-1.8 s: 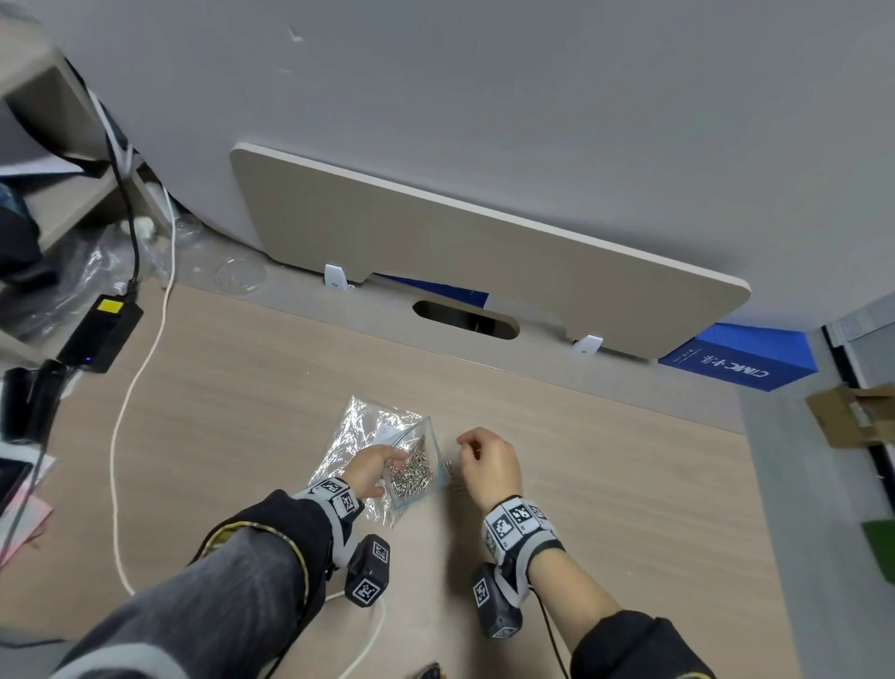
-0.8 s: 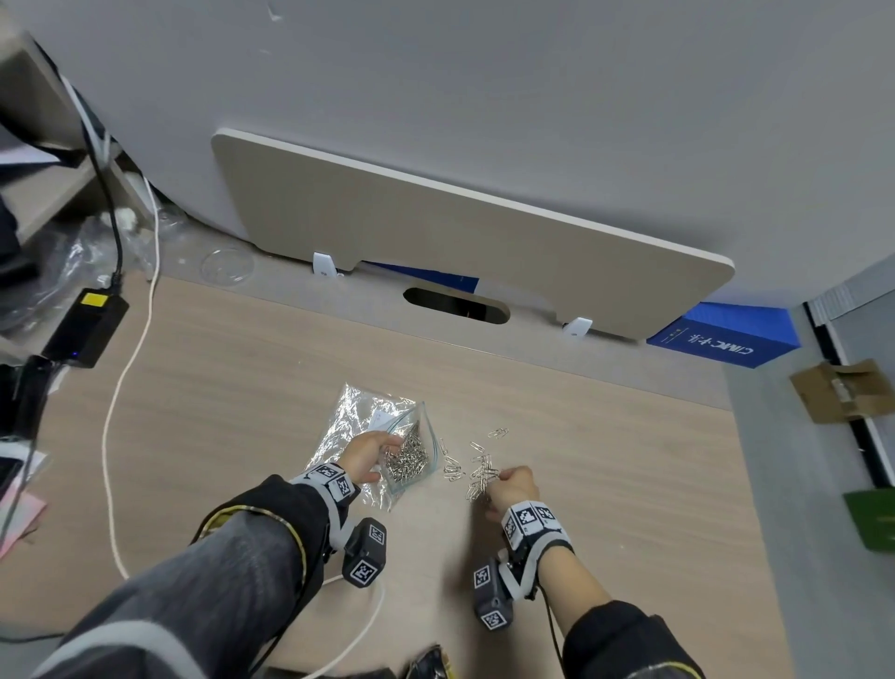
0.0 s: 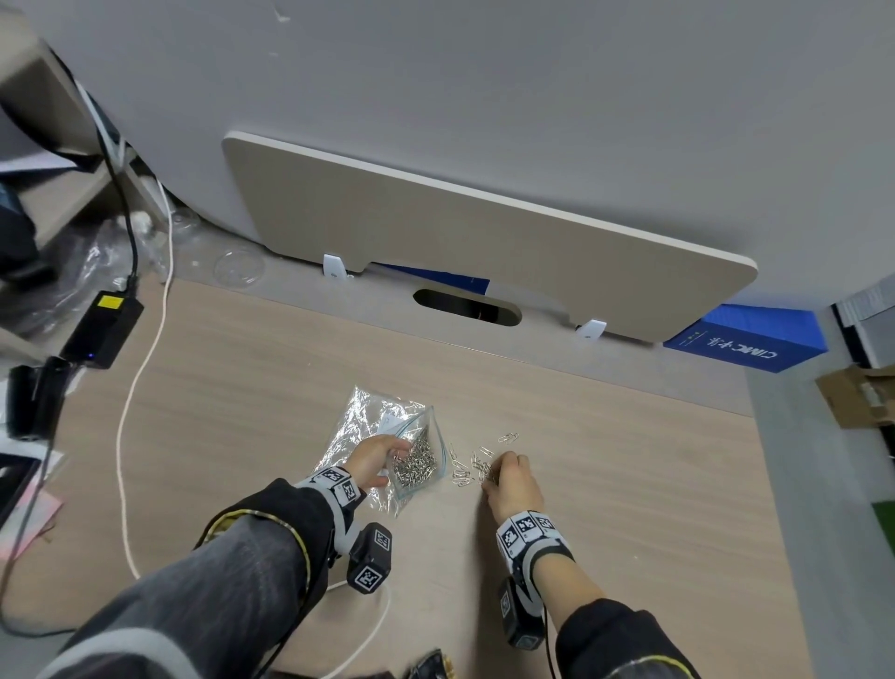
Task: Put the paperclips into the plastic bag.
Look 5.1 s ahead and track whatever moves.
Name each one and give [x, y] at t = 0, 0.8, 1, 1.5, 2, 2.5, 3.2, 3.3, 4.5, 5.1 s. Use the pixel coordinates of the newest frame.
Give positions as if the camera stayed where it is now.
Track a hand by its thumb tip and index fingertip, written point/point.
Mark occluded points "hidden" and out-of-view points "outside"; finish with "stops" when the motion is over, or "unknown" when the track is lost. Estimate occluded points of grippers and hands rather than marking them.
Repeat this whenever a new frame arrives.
bunch of silver paperclips: [478, 466] [464, 451] [419, 444] [467, 467] [471, 458] [480, 466] [462, 461] [462, 461] [472, 470] [432, 446]
right hand: [490, 482]/[498, 472] [465, 441]/[463, 436] [422, 442]/[421, 439] [468, 472]/[490, 446] [483, 471]/[478, 465] [493, 467]/[484, 468] [466, 429]/[461, 425] [489, 446]/[489, 443] [487, 486]/[481, 487] [428, 445]/[432, 443]

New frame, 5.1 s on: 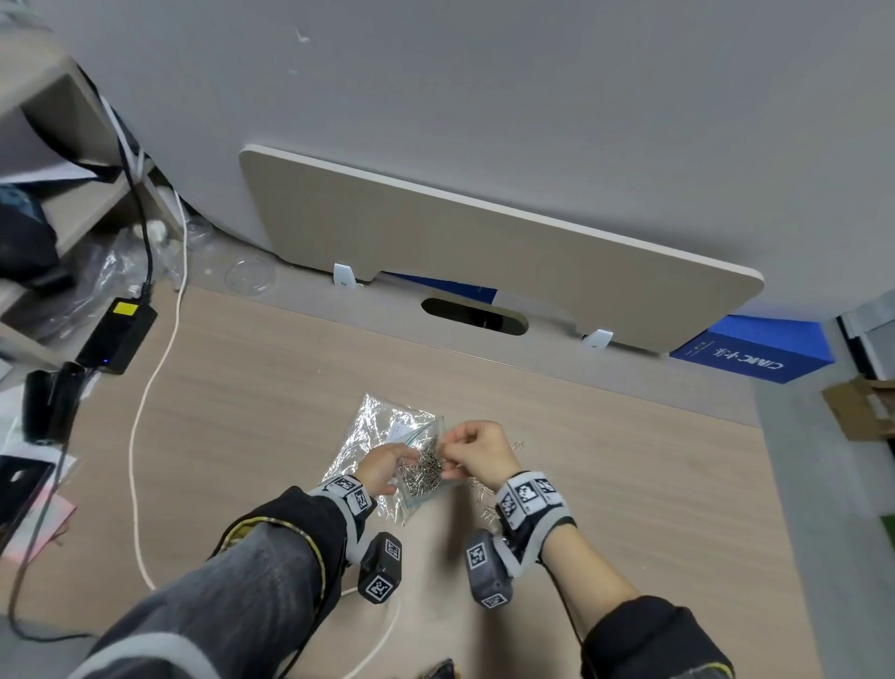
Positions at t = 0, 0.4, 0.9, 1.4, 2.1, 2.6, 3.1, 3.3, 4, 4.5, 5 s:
bunch of silver paperclips: [442, 454] [479, 475] [476, 473] [480, 489] [478, 487] [453, 451] [483, 479] [484, 474] [474, 474] [478, 466] [452, 440]
right hand: [438, 453]/[441, 450] [486, 460]/[480, 446] [487, 493]/[479, 480] [496, 538]/[489, 511] [492, 517]/[496, 515] [450, 455]/[453, 458] [497, 471]/[509, 455] [473, 490]/[492, 462] [481, 505]/[484, 493] [479, 468]/[482, 469] [456, 436]/[450, 442]

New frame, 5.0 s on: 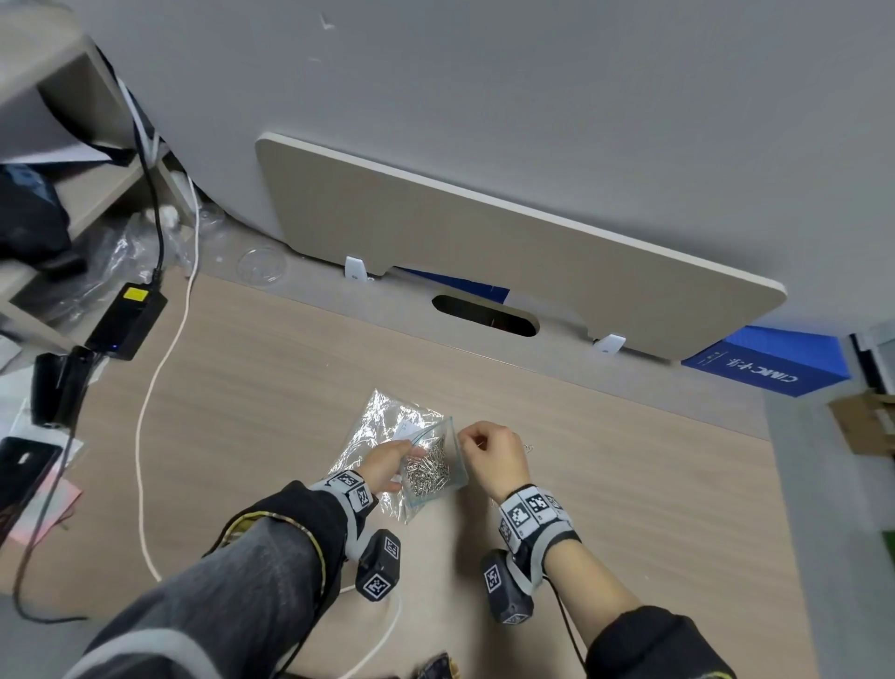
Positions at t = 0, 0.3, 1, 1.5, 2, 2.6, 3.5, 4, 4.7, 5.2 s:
bunch of silver paperclips: [460, 441] [502, 496] [503, 492] [497, 489] [495, 487] [489, 491] [467, 439] [487, 510] stops
left hand: [411, 443]/[428, 453] [421, 450]/[427, 453] stops
right hand: [464, 438]/[457, 443] [519, 493]/[530, 484] [484, 494]/[521, 487] [500, 491]/[504, 492] [493, 495]/[500, 488] [485, 501]/[492, 493] [471, 440]/[461, 442] [502, 539]/[510, 503] [513, 513]/[516, 506] [497, 501]/[502, 497]

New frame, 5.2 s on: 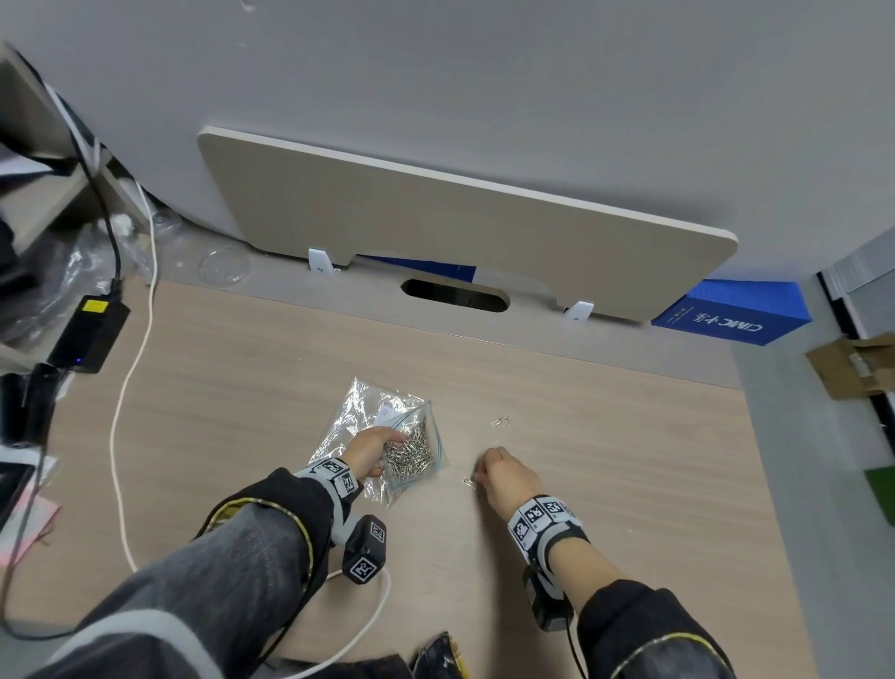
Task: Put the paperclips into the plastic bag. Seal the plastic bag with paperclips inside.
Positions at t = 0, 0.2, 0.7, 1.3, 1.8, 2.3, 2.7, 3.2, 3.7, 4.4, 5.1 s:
clear zip plastic bag: [382, 438] [381, 438] [382, 438] [382, 437] [383, 435] [401, 428] [408, 423] [406, 423] [406, 424] [465, 341] [544, 338]
bunch of silver paperclips: [471, 482] [458, 479] [464, 477] [465, 471] [436, 435] [434, 438] [437, 434] [438, 432] [437, 431] [450, 387] [531, 375]
left hand: [401, 435]/[401, 438] [402, 435]/[400, 439] [404, 438]/[402, 440] [402, 436]/[401, 440] [407, 425]/[407, 427] [418, 420]/[423, 421] [419, 416]/[430, 417] [425, 414]/[427, 418] [425, 413]/[426, 415] [443, 335]/[446, 335] [526, 288]/[499, 286]
right hand: [478, 473]/[483, 468] [456, 478]/[463, 478] [461, 490]/[475, 470] [469, 477]/[472, 477] [439, 444]/[443, 443] [514, 418]/[511, 429] [503, 417]/[505, 420] [488, 421]/[493, 428] [479, 418]/[481, 419] [515, 330]/[517, 336] [555, 280]/[561, 284]

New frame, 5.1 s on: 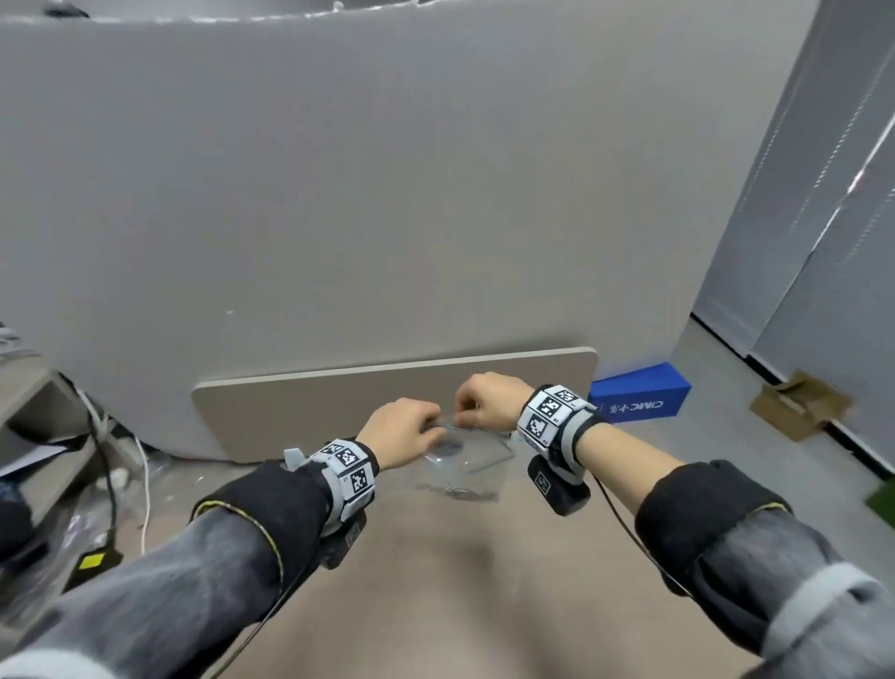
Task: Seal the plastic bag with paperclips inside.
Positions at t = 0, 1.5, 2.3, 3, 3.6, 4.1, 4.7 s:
clear zip plastic bag: [466, 462] [466, 455] [456, 458] [458, 461] [448, 454] [477, 436] [482, 450]
bunch of silver paperclips: [464, 493] [469, 487] [455, 493] [458, 498] [447, 493] [493, 467] [486, 498]
left hand: [443, 430]/[424, 435] [454, 422]/[452, 433] [457, 415]/[454, 423] [458, 411]/[454, 414] [464, 403]/[458, 408] [427, 413]/[423, 418] [421, 406]/[417, 413]
right hand: [458, 420]/[464, 421] [476, 413]/[476, 418] [475, 403]/[477, 404] [460, 409]/[470, 408] [500, 398]/[499, 401] [504, 392]/[505, 395] [500, 403]/[504, 406]

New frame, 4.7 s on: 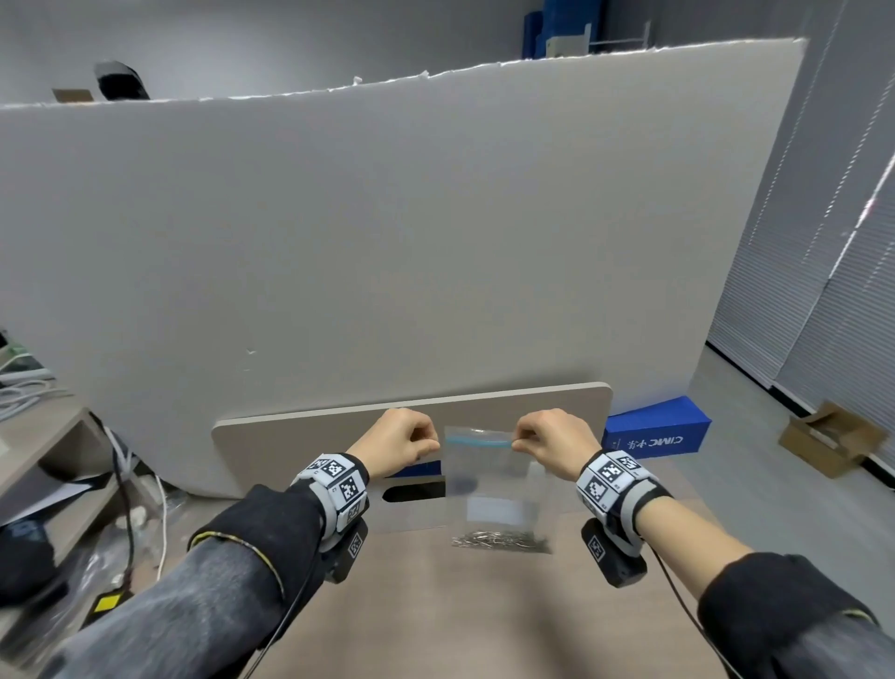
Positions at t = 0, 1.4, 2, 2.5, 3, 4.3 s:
clear zip plastic bag: [496, 490] [467, 503] [468, 499] [463, 476] [478, 487] [575, 549]
bunch of silver paperclips: [501, 540] [467, 538] [468, 540] [461, 518] [487, 527] [577, 576]
left hand: [435, 445]/[431, 452] [463, 458]/[451, 463] [458, 450]/[448, 459] [427, 431]/[421, 441] [449, 458]/[436, 453] [516, 523]/[512, 536]
right hand: [513, 441]/[517, 444] [466, 457]/[475, 452] [477, 444]/[486, 446] [509, 437]/[521, 443] [480, 440]/[504, 440] [639, 521]/[643, 532]

